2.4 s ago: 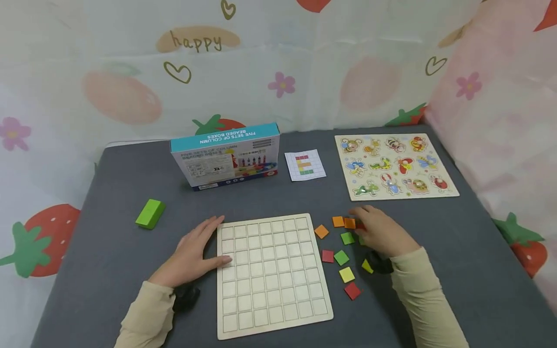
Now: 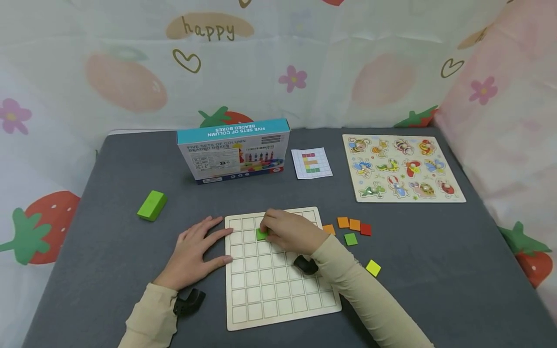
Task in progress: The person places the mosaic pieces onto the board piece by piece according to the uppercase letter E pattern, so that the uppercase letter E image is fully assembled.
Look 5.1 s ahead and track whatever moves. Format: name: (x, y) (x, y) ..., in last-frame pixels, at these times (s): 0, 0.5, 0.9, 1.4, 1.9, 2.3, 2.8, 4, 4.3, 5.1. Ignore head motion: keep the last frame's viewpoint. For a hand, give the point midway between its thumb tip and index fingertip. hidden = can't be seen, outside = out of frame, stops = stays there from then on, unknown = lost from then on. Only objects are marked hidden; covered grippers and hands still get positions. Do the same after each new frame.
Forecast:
red square mosaic tile: (366, 229) (366, 229) (366, 229) (366, 229) (366, 229) (369, 229) (335, 222) (274, 233) stops
right hand: (262, 232) (261, 232) (283, 222) (353, 227) (356, 226) (358, 228) (328, 225) (273, 232) (273, 231) (323, 213)

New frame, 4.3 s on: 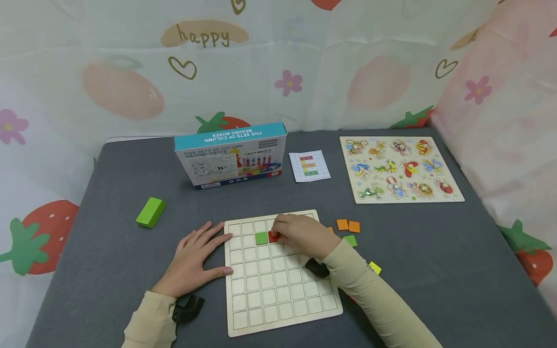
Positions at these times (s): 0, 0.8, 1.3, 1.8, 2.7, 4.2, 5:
orange square mosaic tile: (354, 226) (354, 227) (354, 227) (355, 227) (306, 227) (287, 235) (287, 235)
right hand: (272, 235) (322, 216) (347, 224) (346, 222) (302, 225) (291, 224) (335, 222)

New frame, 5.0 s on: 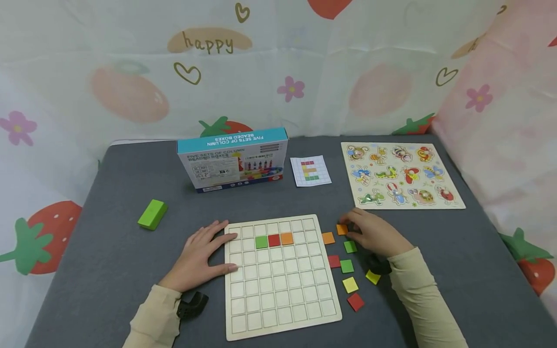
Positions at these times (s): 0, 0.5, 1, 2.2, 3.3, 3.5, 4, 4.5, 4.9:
orange square mosaic tile: (342, 229) (341, 227) (315, 228) (263, 257) stops
right hand: (335, 227) (333, 225) (310, 228) (261, 253) (263, 254) (273, 250) (329, 238) (337, 242) (340, 241)

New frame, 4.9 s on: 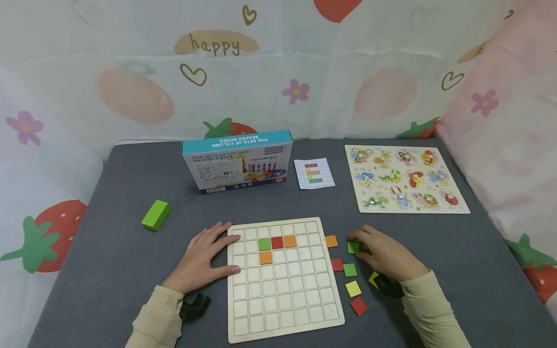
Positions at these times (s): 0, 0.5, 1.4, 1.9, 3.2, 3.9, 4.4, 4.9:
green square mosaic tile: (353, 247) (330, 245) (270, 271) stops
orange square mosaic tile: (332, 241) (332, 241) (332, 241) (332, 241) (331, 240) (333, 237) (320, 245) (288, 267)
right hand: (343, 244) (324, 244) (271, 268) (266, 269) (321, 240) (326, 236) (316, 244) (286, 263)

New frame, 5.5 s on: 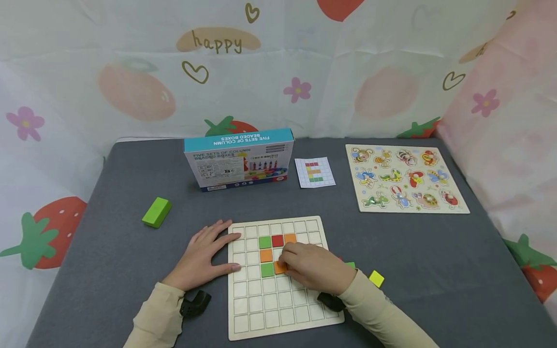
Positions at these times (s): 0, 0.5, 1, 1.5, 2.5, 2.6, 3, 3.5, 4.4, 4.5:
yellow square mosaic tile: (377, 278) (377, 278) (377, 278) (376, 278) (365, 260) (363, 257) (319, 257) (297, 265) stops
right hand: (279, 263) (279, 264) (289, 257) (353, 272) (354, 257) (352, 255) (316, 256) (295, 261) (291, 263) (290, 261)

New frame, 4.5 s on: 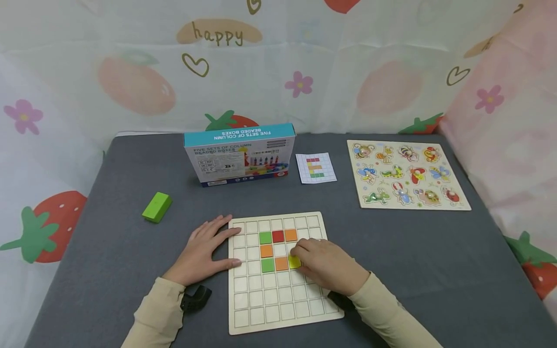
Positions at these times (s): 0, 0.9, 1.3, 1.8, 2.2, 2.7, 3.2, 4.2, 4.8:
yellow square mosaic tile: (295, 262) (292, 249) (293, 249) (293, 249) (293, 249) (293, 249) (293, 249) hidden hidden
green square mosaic tile: (350, 265) (350, 265) (350, 265) (350, 264) (351, 260) (350, 255) (316, 262) (267, 267) (267, 267)
wooden grid mosaic board: (284, 272) (281, 258) stops
right hand: (290, 257) (288, 241) (324, 240) (343, 260) (342, 257) (342, 254) (313, 260) (267, 263) (267, 262)

